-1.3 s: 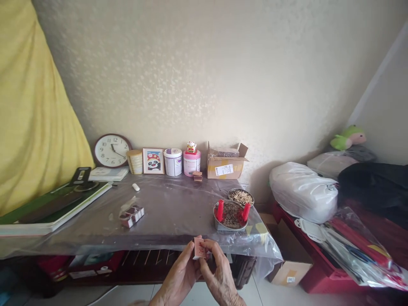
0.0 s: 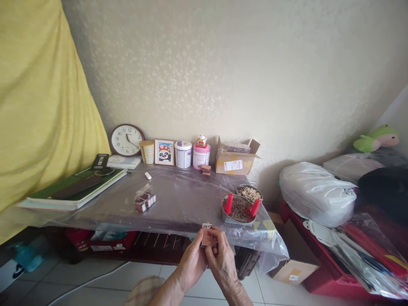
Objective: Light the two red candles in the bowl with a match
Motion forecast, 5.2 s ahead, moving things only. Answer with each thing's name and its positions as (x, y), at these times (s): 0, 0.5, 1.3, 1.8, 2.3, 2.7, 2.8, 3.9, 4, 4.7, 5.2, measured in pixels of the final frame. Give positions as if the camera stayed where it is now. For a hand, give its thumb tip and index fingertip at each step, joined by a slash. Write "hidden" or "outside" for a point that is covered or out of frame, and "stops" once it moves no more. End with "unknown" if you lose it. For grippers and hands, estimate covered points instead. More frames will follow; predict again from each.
small reddish-brown matchbox: (208, 236) (205, 246) (206, 259) (203, 248) (206, 254) (207, 255) (207, 254) (206, 254) (205, 252) (201, 244) (205, 237)
left hand: (204, 229)/(213, 226) (204, 233)/(213, 242) (210, 242)/(215, 246) (203, 237)/(211, 233) (209, 241)/(214, 240) (209, 242)/(215, 243) (208, 240)/(214, 240) (208, 242)/(214, 242) (206, 241)/(212, 242) (199, 231)/(204, 234) (204, 234)/(209, 228)
right hand: (212, 246)/(208, 233) (216, 238)/(212, 242) (218, 249)/(215, 252) (217, 239)/(214, 243) (215, 244)/(211, 249) (214, 241)/(213, 245) (216, 241)/(214, 245) (212, 244)/(211, 247) (214, 241)/(214, 244) (201, 253)/(204, 241) (219, 238)/(218, 231)

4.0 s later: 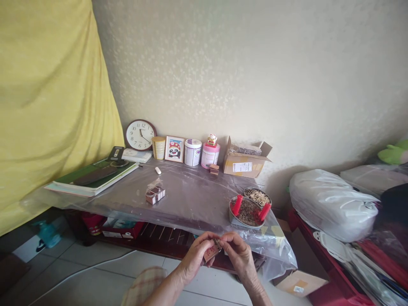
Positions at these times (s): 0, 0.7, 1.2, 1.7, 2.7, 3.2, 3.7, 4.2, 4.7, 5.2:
small reddish-brown matchbox: (212, 251) (208, 242) (213, 236) (214, 235) (221, 236) (225, 244) (222, 243) (223, 248) (213, 245) (190, 242)
wooden matchstick: (221, 241) (221, 236) (222, 233) (222, 231) (230, 235) (240, 244) (253, 236) (239, 248) (250, 236) (258, 229)
left hand: (213, 240)/(219, 242) (206, 230)/(211, 233) (212, 233)/(216, 227) (213, 236)/(216, 228) (217, 236)/(219, 234) (226, 242)/(226, 242) (220, 243)/(219, 242) (222, 246)/(223, 246) (211, 244)/(211, 243) (186, 242)/(187, 239)
right hand: (221, 241)/(221, 244) (208, 251)/(211, 240) (226, 239)/(226, 232) (229, 239)/(228, 234) (238, 239)/(236, 239) (249, 251)/(245, 249) (261, 243)/(257, 241) (249, 258)/(245, 257) (258, 243)/(254, 242) (265, 237)/(260, 239)

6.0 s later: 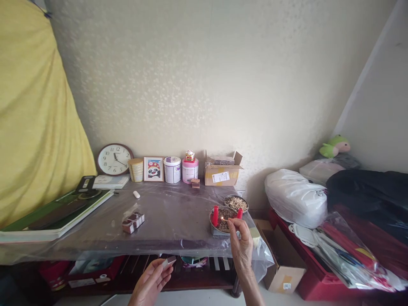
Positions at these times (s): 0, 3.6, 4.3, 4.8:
small reddish-brown matchbox: (169, 263) (175, 247) (186, 234) (189, 236)
wooden matchstick: (226, 219) (255, 215) (246, 208) hidden
left hand: (162, 263)/(163, 263) (165, 246)/(169, 244) (180, 232)/(182, 232) (182, 232)/(185, 233)
right hand: (230, 223)/(229, 225) (260, 217)/(260, 219) (248, 208)/(246, 210) (253, 204)/(252, 208)

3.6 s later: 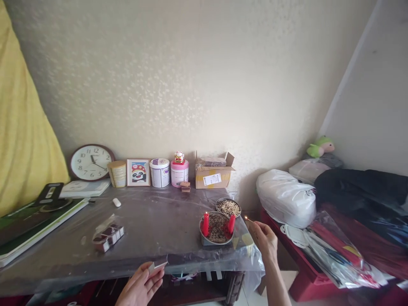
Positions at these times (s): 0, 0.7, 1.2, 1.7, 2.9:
small reddish-brown matchbox: (158, 267) (172, 248) (175, 250) (179, 261) (179, 269)
wooden matchstick: (249, 220) (239, 212) hidden hidden hidden
left hand: (145, 267)/(151, 263) (165, 246)/(168, 245) (168, 247)/(171, 247) (175, 260)/(177, 253) unknown
right hand: (254, 222)/(254, 224) (241, 212)/(239, 214) (246, 208)/(245, 212) (186, 264)/(186, 257) (181, 281)/(180, 266)

